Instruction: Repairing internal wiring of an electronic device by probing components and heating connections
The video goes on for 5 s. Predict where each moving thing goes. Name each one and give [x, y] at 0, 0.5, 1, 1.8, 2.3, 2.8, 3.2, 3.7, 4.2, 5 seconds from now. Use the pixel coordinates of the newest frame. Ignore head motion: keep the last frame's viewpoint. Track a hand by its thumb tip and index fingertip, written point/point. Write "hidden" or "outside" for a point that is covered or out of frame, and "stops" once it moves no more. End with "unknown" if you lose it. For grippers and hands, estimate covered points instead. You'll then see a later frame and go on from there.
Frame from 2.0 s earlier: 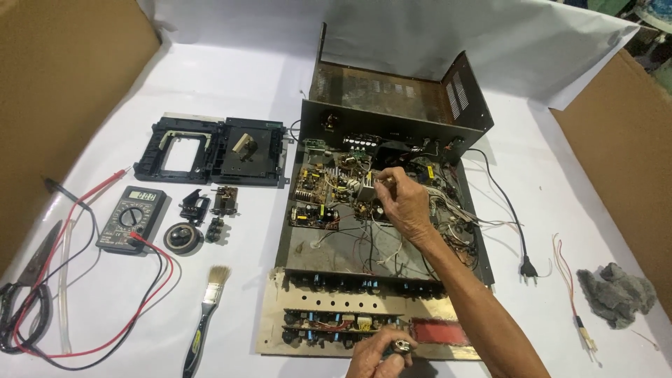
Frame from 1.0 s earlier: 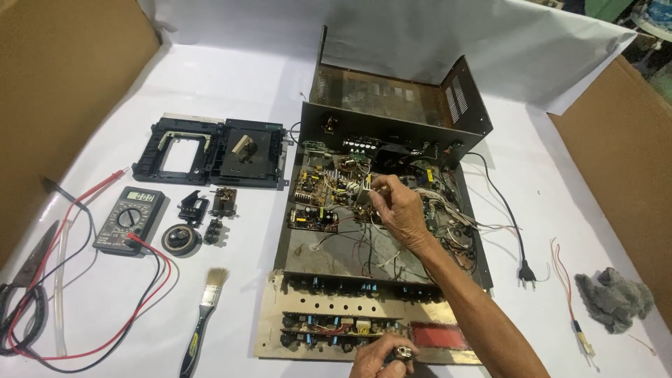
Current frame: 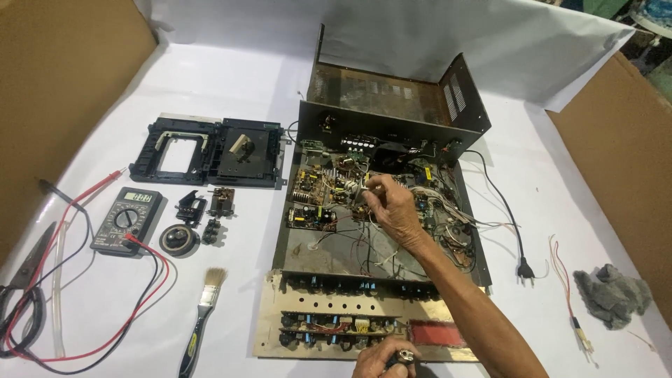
clear tester screwdriver: [371, 188] [372, 190] [377, 188] [420, 179] [526, 303] [485, 245] [466, 226] [457, 233] stops
dark green lighter: [403, 357] [405, 359] [406, 356] [405, 355] [367, 350] [336, 320] [338, 317] [341, 319] [346, 318] [347, 317]
left hand: [405, 360]/[419, 355] [404, 359]/[420, 352] [407, 355]/[424, 353] [402, 359]/[421, 354] [370, 361]/[389, 350] [341, 330]/[358, 317] [343, 328]/[358, 313] [346, 328]/[360, 316] [351, 328]/[365, 316] [352, 325]/[366, 315]
right hand: [365, 192]/[368, 186] [368, 193]/[370, 188] [374, 188]/[376, 184] [418, 174]/[423, 166] [554, 310]/[549, 303] [481, 247]/[478, 238] [459, 227]/[459, 221] [448, 235]/[450, 227] stops

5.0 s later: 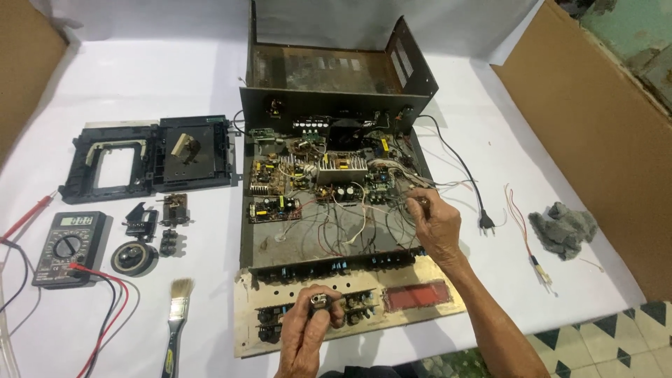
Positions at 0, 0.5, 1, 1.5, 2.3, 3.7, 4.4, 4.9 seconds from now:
clear tester screwdriver: [420, 200] [420, 199] [421, 199] [422, 199] [422, 199] [370, 233] [348, 247] [280, 227]
dark green lighter: [318, 301] [318, 305] [326, 309] [333, 312] [345, 317] [250, 284] [207, 294] [178, 301]
left hand: [322, 309]/[338, 296] [323, 311]/[338, 298] [329, 315]/[347, 303] [334, 319]/[351, 307] [346, 323]/[364, 309] [256, 295]/[272, 276] [193, 284]/[218, 283] [192, 296]/[214, 290]
right hand: [410, 200]/[411, 194] [411, 198]/[411, 195] [412, 198]/[413, 196] [415, 197]/[415, 195] [411, 196]/[412, 193] [389, 240]/[382, 231] [346, 247]/[338, 240] [279, 233]/[275, 223]

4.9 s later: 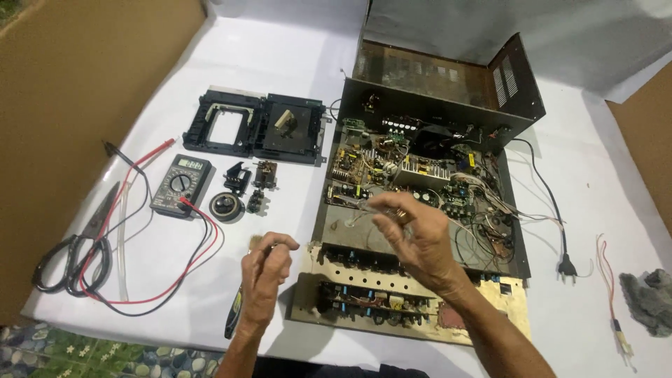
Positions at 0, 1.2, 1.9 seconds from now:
clear tester screwdriver: [378, 209] [287, 225] [282, 235]
dark green lighter: [269, 250] [233, 280] [133, 267]
paintbrush with black handle: [237, 299] [237, 265] [233, 274]
left hand: [282, 249]/[296, 251] [239, 282]/[225, 284] [147, 271]/[117, 283]
right hand: [377, 213]/[373, 204] [271, 261]/[284, 259] [284, 281]/[273, 268]

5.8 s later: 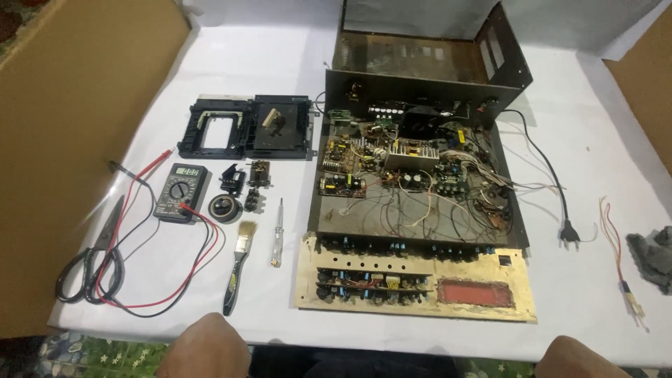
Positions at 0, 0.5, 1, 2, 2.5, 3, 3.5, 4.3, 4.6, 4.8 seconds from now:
dark green lighter: hidden hidden [217, 312] [338, 217] [331, 213] [371, 227] [370, 228] [363, 230] [368, 234] [368, 233]
translucent hot glue stick: hidden hidden [650, 342] [597, 271] [559, 256] [506, 241] [508, 245] [476, 224] stops

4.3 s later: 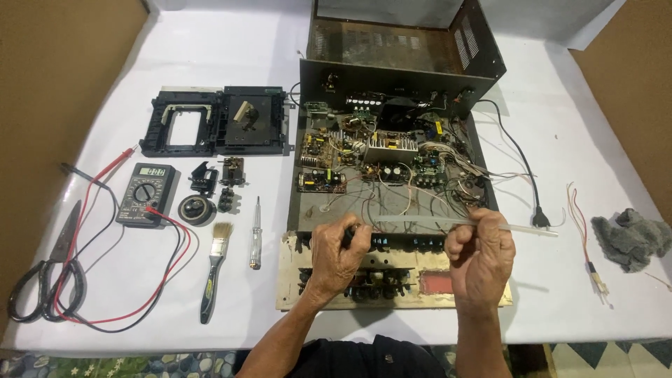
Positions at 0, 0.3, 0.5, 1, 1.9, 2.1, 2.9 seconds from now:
left hand: [366, 222]/[357, 247] [371, 231]/[359, 249] [370, 229]/[365, 248] [374, 229]/[361, 247] [367, 232]/[371, 239] [368, 234]/[370, 239] [370, 233]/[372, 223]

